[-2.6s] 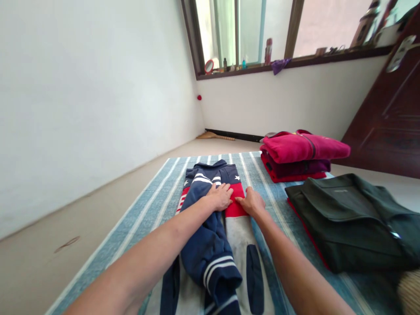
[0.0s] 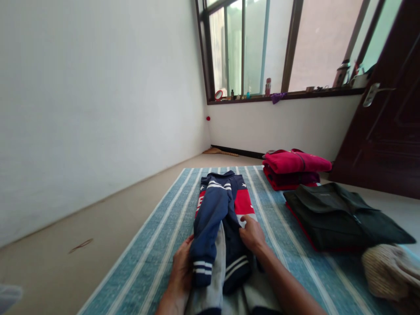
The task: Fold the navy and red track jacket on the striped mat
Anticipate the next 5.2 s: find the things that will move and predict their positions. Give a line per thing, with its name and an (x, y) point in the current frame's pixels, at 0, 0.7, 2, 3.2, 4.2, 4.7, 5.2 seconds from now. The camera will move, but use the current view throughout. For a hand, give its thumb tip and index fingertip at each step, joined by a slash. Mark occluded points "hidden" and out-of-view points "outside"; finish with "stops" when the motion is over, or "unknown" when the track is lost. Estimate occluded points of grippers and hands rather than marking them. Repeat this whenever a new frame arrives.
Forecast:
navy, red and grey track jacket: (223, 233) (224, 230) (225, 233) (229, 226) (228, 221) (229, 225) (228, 220)
left hand: (202, 241)/(199, 231) (203, 241)/(199, 233) (206, 236)/(205, 233) (227, 189)/(225, 188) (235, 196)/(226, 183) (234, 192)/(227, 182) (234, 200)/(228, 183)
right hand: (245, 230)/(241, 222) (232, 222)/(229, 213) (233, 236)/(229, 222) (287, 179)/(285, 176) (289, 170)/(287, 168) unknown

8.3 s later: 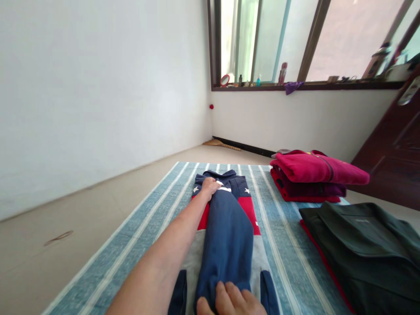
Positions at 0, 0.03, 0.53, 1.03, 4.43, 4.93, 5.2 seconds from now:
left hand: (221, 180)/(218, 181) (221, 180)/(218, 180) (221, 184)/(214, 172) (224, 189)/(225, 184) unknown

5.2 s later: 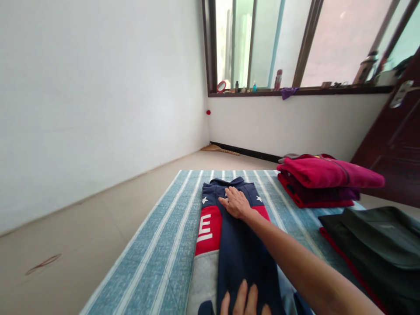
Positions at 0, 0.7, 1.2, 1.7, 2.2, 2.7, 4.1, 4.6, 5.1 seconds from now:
navy, red and grey track jacket: (238, 252) (245, 274) (262, 299) outside outside outside (258, 302) (264, 312) outside
right hand: (220, 201)/(224, 193) (246, 258)/(248, 234) outside/(253, 291) outside outside outside outside/(251, 304) outside/(254, 306) outside

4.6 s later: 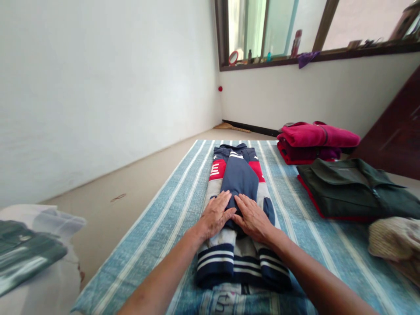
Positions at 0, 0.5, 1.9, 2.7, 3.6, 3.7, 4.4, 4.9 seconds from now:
left hand: (235, 209)/(232, 195) (233, 224)/(232, 205) (232, 254)/(235, 226) (230, 251)/(234, 225) (230, 248)/(235, 225) (233, 248)/(236, 224) (238, 245)/(239, 221) (238, 247)/(239, 221)
right hand: (233, 216)/(235, 198) (234, 226)/(231, 205) (243, 261)/(242, 240) (239, 263)/(241, 241) (255, 276)/(251, 251) (257, 278)/(252, 252) (256, 269)/(250, 243) (256, 267)/(251, 245)

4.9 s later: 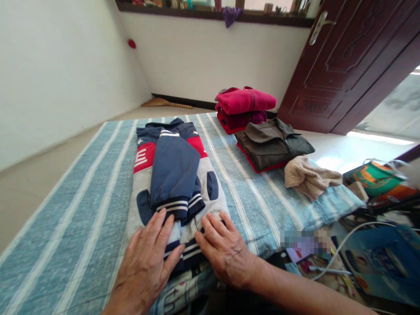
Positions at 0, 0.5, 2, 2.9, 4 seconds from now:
left hand: (180, 245)/(176, 217) (180, 245)/(177, 216) (180, 245)/(176, 218) (179, 246)/(174, 220) (174, 255)/(172, 225)
right hand: (203, 254)/(195, 235) (203, 256)/(195, 235) (205, 257)/(195, 235) (207, 258)/(195, 239) (210, 252)/(194, 246)

